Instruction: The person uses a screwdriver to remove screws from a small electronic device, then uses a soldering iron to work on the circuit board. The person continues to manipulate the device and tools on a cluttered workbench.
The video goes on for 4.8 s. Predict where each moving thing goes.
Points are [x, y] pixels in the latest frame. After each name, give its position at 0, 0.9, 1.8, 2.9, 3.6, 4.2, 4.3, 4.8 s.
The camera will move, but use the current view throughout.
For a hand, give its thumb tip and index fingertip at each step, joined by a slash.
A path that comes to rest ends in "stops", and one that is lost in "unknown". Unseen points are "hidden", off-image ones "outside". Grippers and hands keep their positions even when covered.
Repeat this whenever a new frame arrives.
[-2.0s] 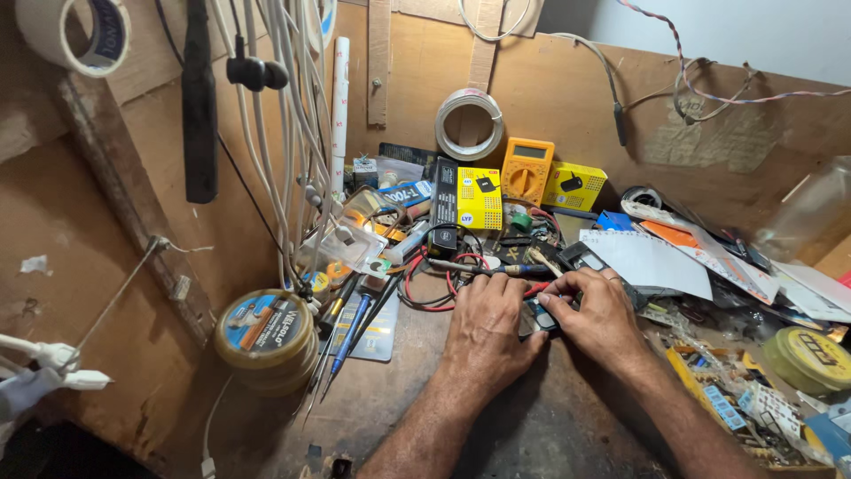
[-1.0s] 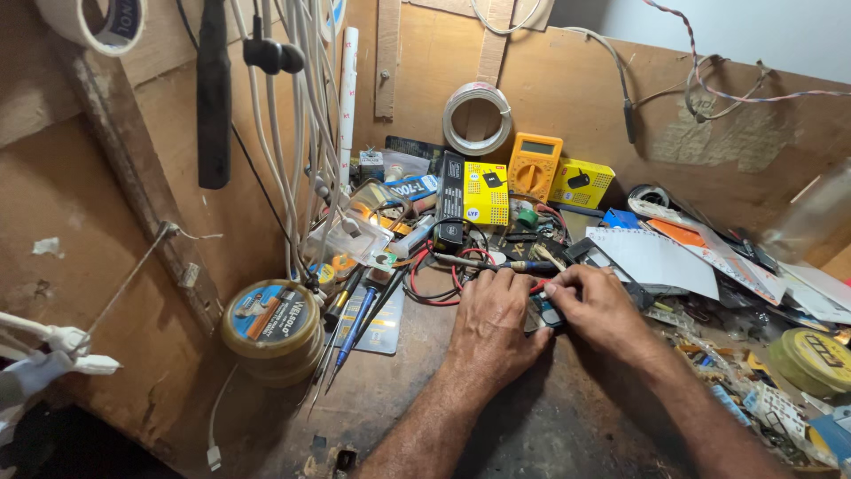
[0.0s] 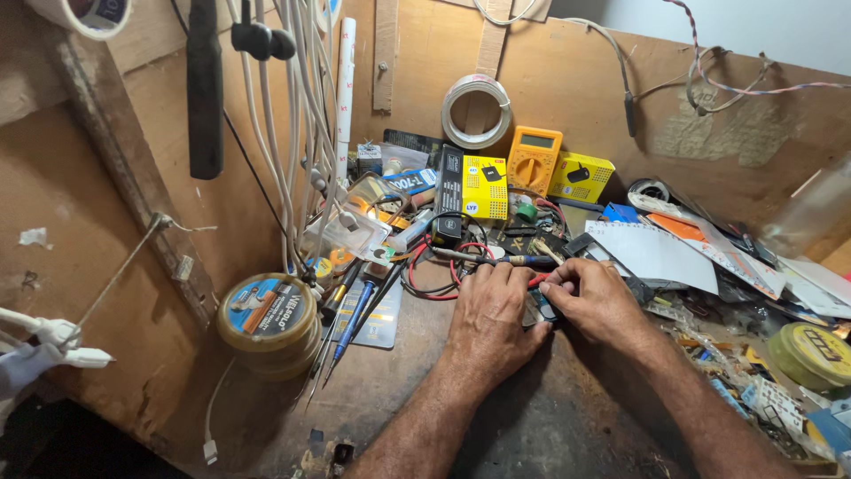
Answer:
opened black phone with exposed circuit board: [532, 310] [539, 312] [539, 315] [545, 313] [578, 303] [526, 301] [546, 312] [571, 333]
left hand: [545, 327]/[531, 276] [550, 331]/[537, 277] [549, 329]/[536, 277] [550, 336]/[539, 278] [579, 332]/[564, 267] [526, 290]/[508, 261] [543, 298]/[523, 258] [562, 301]/[551, 272]
right hand: [545, 288]/[555, 289] [573, 312]/[564, 290] [571, 308]/[563, 293] [625, 284]/[626, 280] [609, 291]/[609, 274] [627, 276]/[630, 280] [641, 278]/[646, 279] outside

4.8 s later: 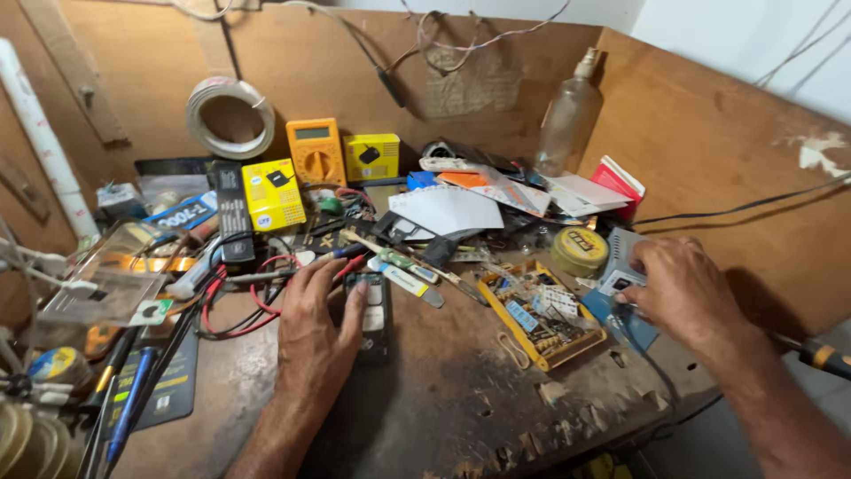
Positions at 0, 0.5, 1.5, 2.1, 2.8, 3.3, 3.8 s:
opened black phone with exposed circuit board: [368, 318] [366, 317] [366, 317] [370, 309] [374, 300] [364, 308] [366, 300]
left hand: [361, 286]/[343, 261] [572, 316]/[547, 252] [467, 305]/[458, 263] [412, 298]/[400, 263] [383, 293]/[371, 266] [381, 301]/[331, 278] [363, 287]/[359, 282]
right hand: [622, 296]/[637, 267] [627, 279]/[639, 270] [645, 304]/[658, 308] [645, 301]/[652, 298] [648, 311]/[656, 314] [519, 292]/[545, 291] [401, 289]/[409, 283]

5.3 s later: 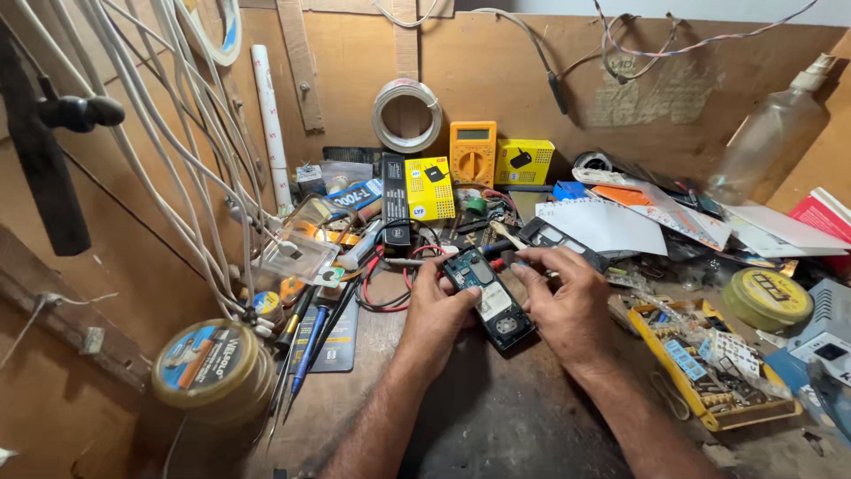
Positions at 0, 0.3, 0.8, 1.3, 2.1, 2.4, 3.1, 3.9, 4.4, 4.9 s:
opened black phone with exposed circuit board: [489, 298] [490, 297] [486, 300] [495, 302] [493, 301] [491, 296] [487, 295] [457, 271] stops
flat metal pry tool with blue, white and yellow label: hidden hidden hidden [529, 294] [530, 296] [536, 282] [548, 271] [542, 289] [510, 293] [512, 294]
left hand: [477, 290]/[461, 256] [480, 290]/[463, 251] [480, 290]/[463, 251] [485, 291]/[473, 248] [484, 287]/[482, 257] [477, 280]/[478, 261] [496, 299]/[500, 268] [460, 273]/[449, 254] stops
right hand: [517, 272]/[517, 257] [506, 267]/[505, 250] [493, 270]/[495, 255] [512, 267]/[507, 263] [515, 267]/[505, 266] [512, 265]/[518, 250] [519, 269]/[525, 279] [519, 267]/[524, 256] [507, 288]/[507, 271] [507, 293]/[502, 271]

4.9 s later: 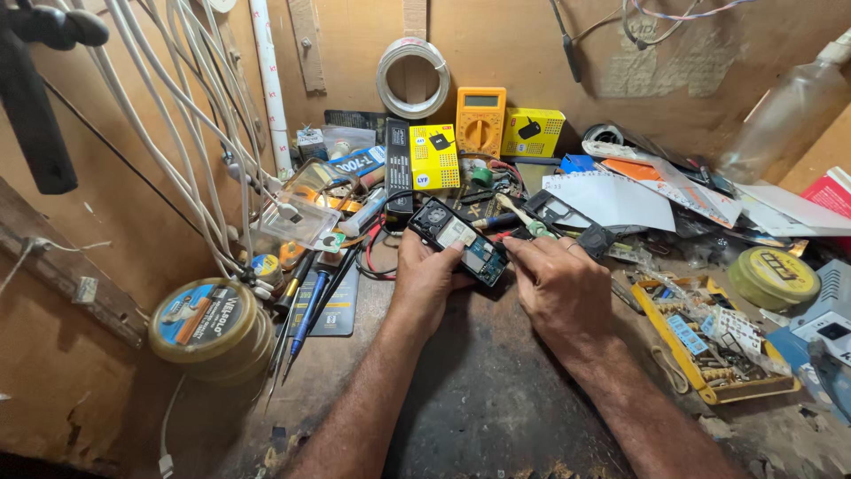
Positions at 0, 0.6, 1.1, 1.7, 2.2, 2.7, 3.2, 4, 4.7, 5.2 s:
flat metal pry tool with blue, white and yellow label: [520, 258] [519, 261] [514, 252] [512, 254] [517, 255] [515, 256] [514, 257] [518, 261] [537, 281] [518, 242]
left hand: [460, 241]/[448, 222] [462, 242]/[455, 218] [462, 242]/[456, 219] [465, 243]/[459, 219] [463, 244]/[457, 219] [463, 243]/[454, 218] [462, 244]/[454, 219] [466, 243]/[460, 222] [466, 241]/[466, 222] [451, 228]/[447, 211]
right hand: [511, 262]/[507, 239] [517, 259]/[514, 246] [514, 252]/[511, 233] [511, 254]/[512, 237] [513, 251]/[513, 238] [513, 253]/[515, 240] [514, 258]/[513, 241] [515, 261]/[516, 244] [517, 262]/[513, 254] [517, 242]/[515, 256]

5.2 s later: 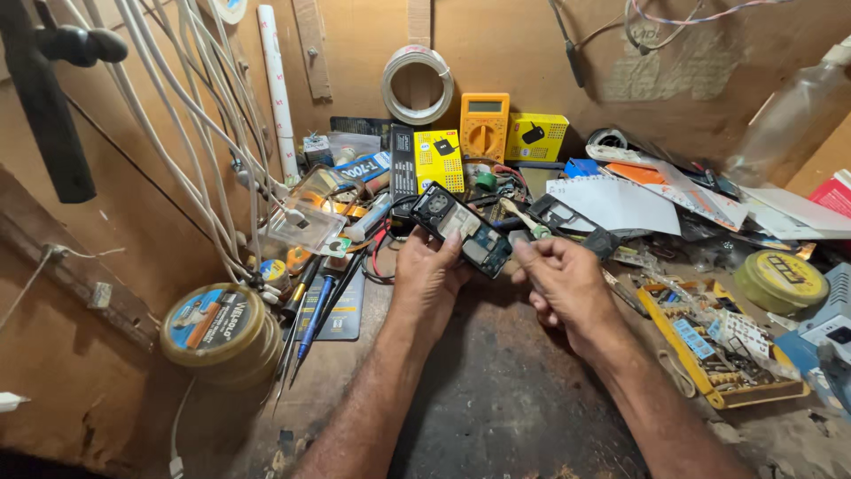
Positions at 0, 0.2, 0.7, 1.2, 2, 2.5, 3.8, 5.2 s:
opened black phone with exposed circuit board: [461, 230] [468, 233] [483, 261] [475, 270] stops
flat metal pry tool with blue, white and yellow label: [524, 247] [534, 248] [555, 248] [550, 253] [537, 271] [525, 267] hidden hidden
left hand: [456, 233]/[453, 217] [471, 235]/[466, 221] [512, 293]/[481, 237] [499, 295]/[481, 238] [501, 295]/[479, 242] [501, 293]/[479, 243] [503, 300]/[481, 246] [505, 300]/[484, 247]
right hand: [523, 247]/[521, 261] [520, 248]/[518, 263] [536, 244]/[532, 258] [532, 246]/[535, 227] [519, 257]/[520, 244] [523, 258]/[521, 255] [511, 257]/[506, 246] [521, 247]/[500, 239]

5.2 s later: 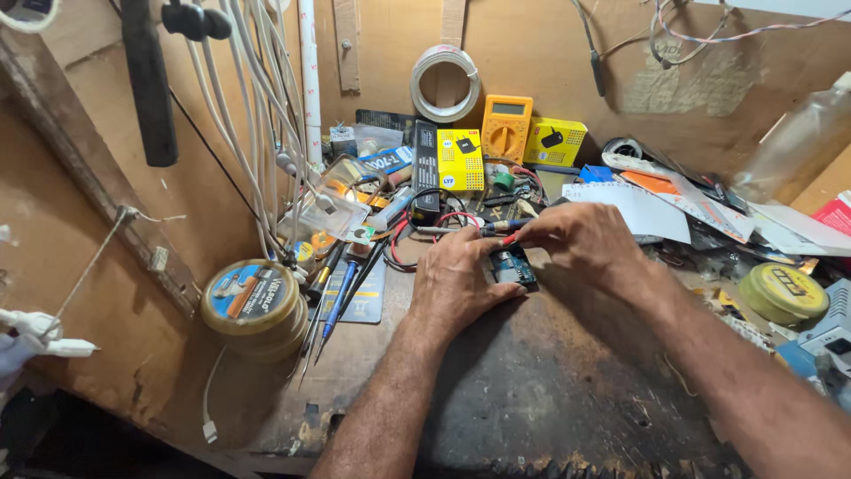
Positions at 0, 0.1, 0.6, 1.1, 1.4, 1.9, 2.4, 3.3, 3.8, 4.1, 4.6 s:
opened black phone with exposed circuit board: [495, 270] [494, 271] [495, 273] [496, 270] [504, 267] [505, 220] [456, 235] [461, 237] stops
flat metal pry tool with blue, white and yellow label: hidden hidden [520, 245] [562, 242] [560, 247] [571, 241] [537, 240] [515, 270] [525, 284] [532, 282] [540, 244]
left hand: [521, 295]/[504, 243] [520, 297]/[504, 245] [521, 297]/[500, 229] [524, 295]/[493, 219] [533, 290]/[503, 215] [460, 208]/[470, 201] [413, 215]/[472, 213] [423, 211]/[469, 212] [421, 215]/[471, 214] [425, 213]/[467, 209] [433, 212]/[469, 214]
right hand: [538, 245]/[518, 236] [531, 251]/[519, 240] [541, 247]/[524, 232] [563, 222]/[556, 223] [547, 245]/[546, 263] [556, 232]/[551, 244] [532, 238]/[528, 231] [511, 265]/[510, 254] [517, 265]/[510, 264] [525, 257]/[517, 258] [539, 243]/[542, 234]

